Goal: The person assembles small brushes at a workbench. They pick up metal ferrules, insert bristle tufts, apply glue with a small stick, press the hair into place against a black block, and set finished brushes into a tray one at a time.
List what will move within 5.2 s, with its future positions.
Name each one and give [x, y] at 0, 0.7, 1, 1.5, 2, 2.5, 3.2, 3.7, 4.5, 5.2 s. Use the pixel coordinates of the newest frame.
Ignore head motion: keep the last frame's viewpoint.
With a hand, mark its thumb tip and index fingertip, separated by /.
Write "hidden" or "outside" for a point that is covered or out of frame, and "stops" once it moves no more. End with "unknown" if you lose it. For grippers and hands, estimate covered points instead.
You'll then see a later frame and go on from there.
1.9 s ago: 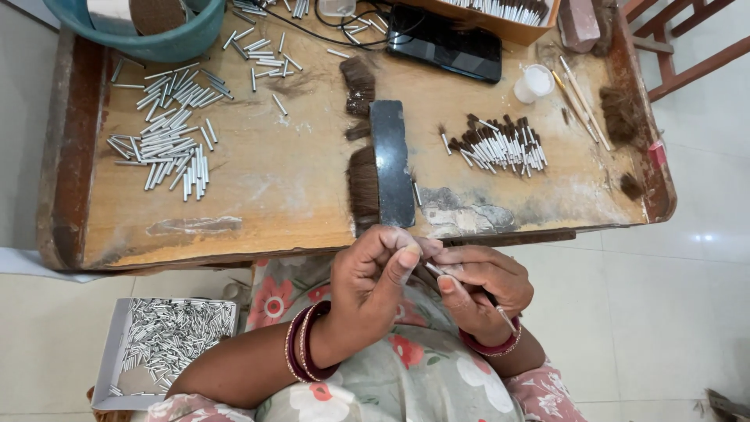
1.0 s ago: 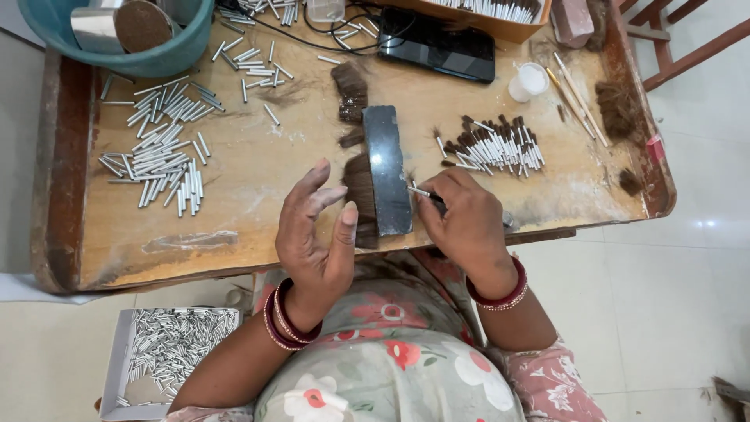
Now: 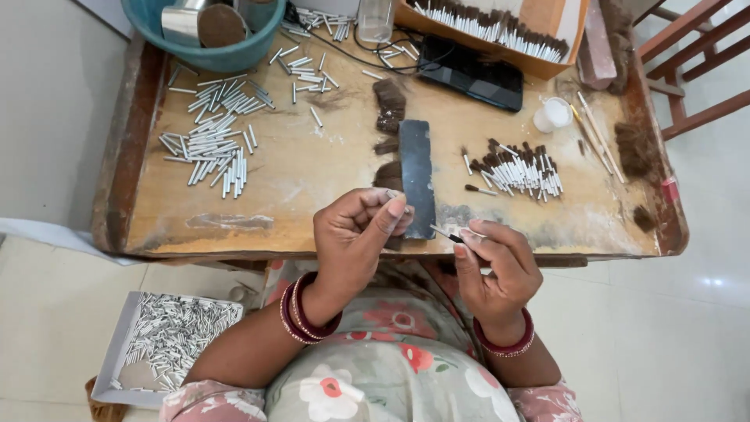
thin black-handled brush tool: [475, 249] [462, 254] [496, 296] [497, 304] [490, 324] [539, 245] [502, 201] [518, 226] [550, 169] [583, 233]
bunch of bristled ferrules: [519, 170] [519, 170] [519, 170] [519, 170] [519, 170] [519, 170] [519, 170] [519, 170] [518, 179] [511, 193]
single bristled ferrule: [394, 197] [406, 218] [437, 254] [436, 258] [443, 258] [438, 190] stops
left hand: [393, 205]/[398, 203] [412, 223]/[410, 232] [444, 264]/[443, 255] [435, 255]/[438, 256] [448, 272]/[447, 274] [441, 222]/[442, 198] [451, 164]/[460, 155] [457, 189]/[468, 175] [495, 204]/[514, 167] [498, 212]/[524, 177]
right hand: [460, 241]/[468, 234] [449, 247]/[457, 246] [454, 272]/[458, 260] [448, 272]/[457, 266] [449, 276]/[460, 273] [513, 224]/[521, 220] [495, 201]/[492, 186] [498, 228]/[494, 213] [538, 173]/[529, 150] [565, 224]/[558, 207]

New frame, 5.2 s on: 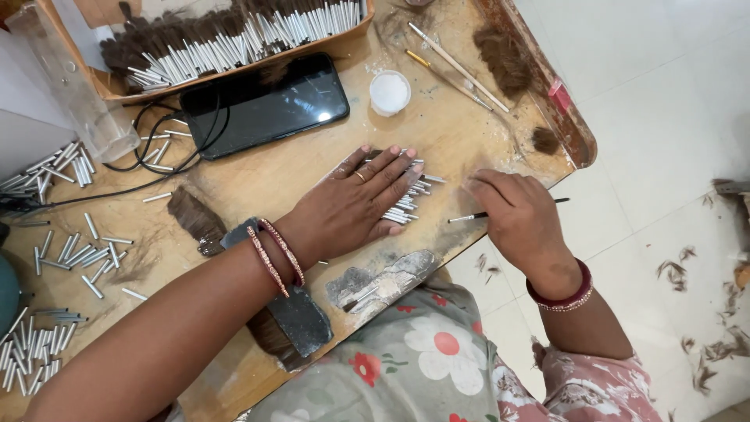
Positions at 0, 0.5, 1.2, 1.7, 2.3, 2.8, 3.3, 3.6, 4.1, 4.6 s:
thin black-handled brush tool: [506, 210] [516, 205] [473, 180] [489, 189] [508, 214] [449, 205] [451, 223] [471, 224] [429, 146] [443, 151]
bunch of bristled ferrules: [408, 193] [412, 189] [397, 187] [397, 187] [403, 194] [407, 188] [403, 195] [399, 193] [393, 182] [393, 188]
left hand: [401, 229]/[415, 167] [406, 193]/[400, 126] [349, 180]/[347, 171] [340, 186]/[341, 178] [372, 152]/[371, 124] [390, 144]/[376, 100] [389, 185]/[373, 136] [385, 163]/[354, 130] [367, 137]/[361, 134] [361, 130]/[365, 131]
right hand: [484, 202]/[468, 185] [515, 200]/[495, 177] [447, 186]/[450, 171] [475, 193]/[482, 178] [512, 176]/[480, 185] [468, 159]/[434, 131] [471, 181]/[438, 151] [503, 178]/[471, 196] [406, 138]/[404, 126] [411, 153]/[405, 140]

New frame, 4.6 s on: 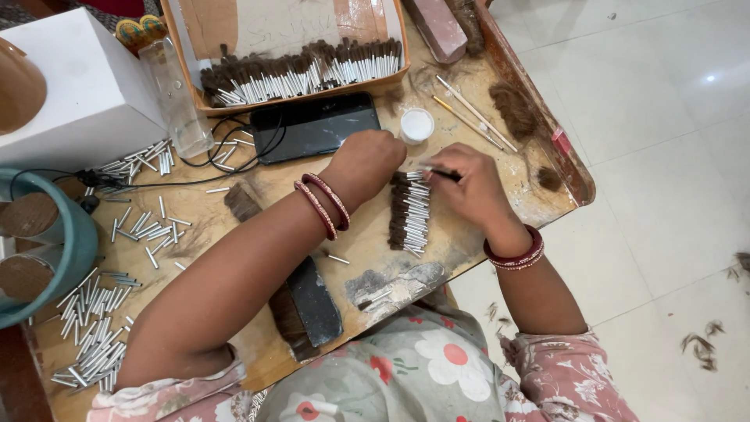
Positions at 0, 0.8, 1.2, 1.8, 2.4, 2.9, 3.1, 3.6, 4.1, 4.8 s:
thin black-handled brush tool: [452, 176] [456, 192] [528, 170] [439, 182] stops
bunch of bristled ferrules: [410, 211] [420, 211] [418, 216] [425, 210] [399, 210] [379, 209] [374, 231] [379, 239] [384, 247] [396, 247]
left hand: [385, 162]/[388, 163] [412, 157]/[413, 143] [400, 266]/[428, 169] [408, 223]/[409, 196] [376, 234]/[385, 213] [375, 226]/[369, 215] [381, 251]/[390, 236] [374, 267]/[381, 239] [408, 265]/[415, 247] [417, 264]/[421, 249]
right hand: [427, 181]/[422, 170] [468, 161]/[438, 144] [543, 133]/[516, 129] [435, 206]/[435, 183] [409, 228]/[404, 190] [434, 246]/[447, 183] [372, 272]/[405, 210] [371, 290]/[380, 237] [382, 287]/[395, 238] [417, 267]/[413, 214]

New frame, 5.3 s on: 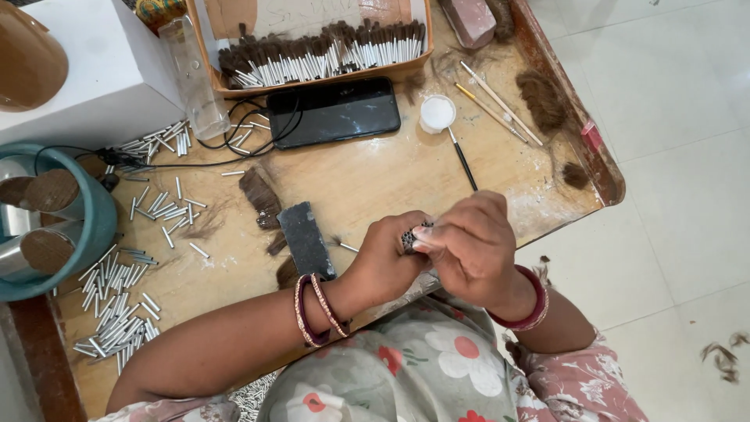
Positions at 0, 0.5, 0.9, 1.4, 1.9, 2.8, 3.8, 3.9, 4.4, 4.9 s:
bunch of bristled ferrules: [415, 239] [416, 243] [422, 253] [413, 251] [401, 241] [408, 246] [406, 244] [405, 244] [401, 238] [409, 245]
left hand: [434, 256]/[438, 239] [438, 254]/[438, 243] [437, 265]/[437, 247] [407, 258]/[429, 229] [410, 252]/[421, 240] [429, 263]/[428, 258] [428, 256]/[431, 245] [421, 260]/[429, 241] [421, 262]/[433, 245] [430, 264]/[437, 253]
right hand: [414, 242]/[419, 235] [451, 224]/[450, 191] [451, 221]/[448, 216] [430, 226]/[438, 222] [423, 230]/[430, 223] [450, 209]/[463, 195] [420, 231]/[419, 229] [426, 224]/[424, 224] [414, 234]/[419, 231] [418, 247]/[416, 223]

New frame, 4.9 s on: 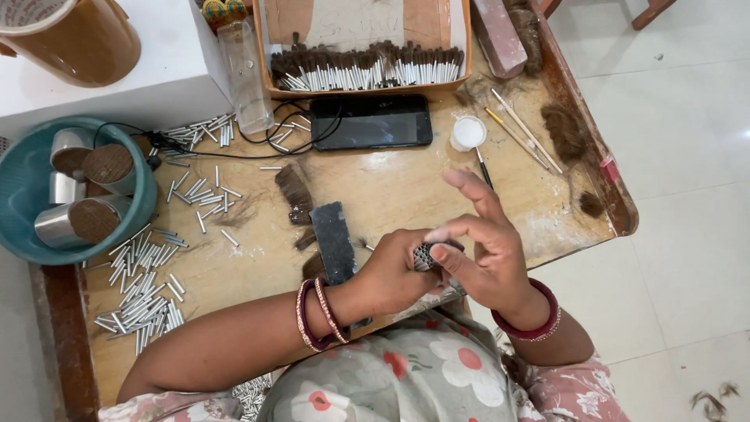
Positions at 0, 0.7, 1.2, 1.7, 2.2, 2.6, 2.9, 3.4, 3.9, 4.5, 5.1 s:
bunch of bristled ferrules: [427, 256] [434, 253] [430, 267] [440, 268] [443, 285] [372, 57] [390, 67] [365, 70] stops
left hand: [445, 275]/[452, 265] [441, 279]/[449, 266] [444, 286]/[450, 274] [450, 280]/[456, 263] [447, 299]/[452, 282] [361, 51]/[368, 40] [380, 70]/[383, 62] [370, 43]/[395, 37] [385, 67]/[362, 19] [407, 57]/[413, 54] [347, 209]/[344, 216]
right hand: [440, 252]/[439, 230] [431, 263]/[424, 259] [443, 259]/[441, 239] [458, 236]/[458, 236] [456, 243]/[450, 246] [468, 236]/[477, 232] [469, 252]/[475, 247] [467, 253]/[472, 247] [462, 256]/[467, 250] [463, 250]/[469, 246] [486, 224]/[497, 221]

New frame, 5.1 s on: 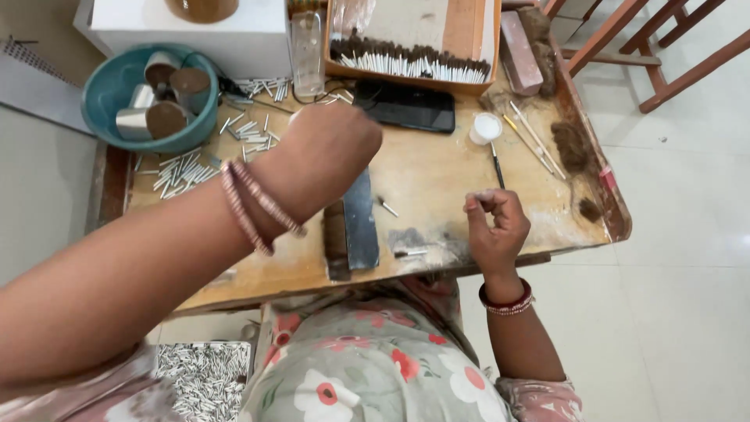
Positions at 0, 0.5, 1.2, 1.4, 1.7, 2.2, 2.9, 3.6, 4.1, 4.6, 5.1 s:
wide bundle of brown bristle hair: [335, 238] [335, 238] [334, 224] [336, 231] [338, 225] [351, 232] [342, 232] [347, 237] stops
left hand: [351, 150]/[347, 157] [263, 373]/[283, 339] [346, 260]/[319, 191] [343, 269]/[322, 198] [339, 259]/[321, 183] [345, 256]/[344, 209] [325, 256]/[331, 194] [265, 221]/[279, 232] [308, 231]/[290, 216] [305, 228]/[290, 214] [302, 239]/[291, 222]
right hand: [471, 198]/[480, 197] [443, 210]/[449, 208] [414, 221]/[419, 212] [417, 209]/[422, 210] [369, 236]/[383, 206] [359, 253]/[369, 219] [357, 261]/[352, 230] [502, 134]/[509, 123] [492, 102]/[503, 93] [500, 77]/[506, 78] [353, 231]/[356, 227]

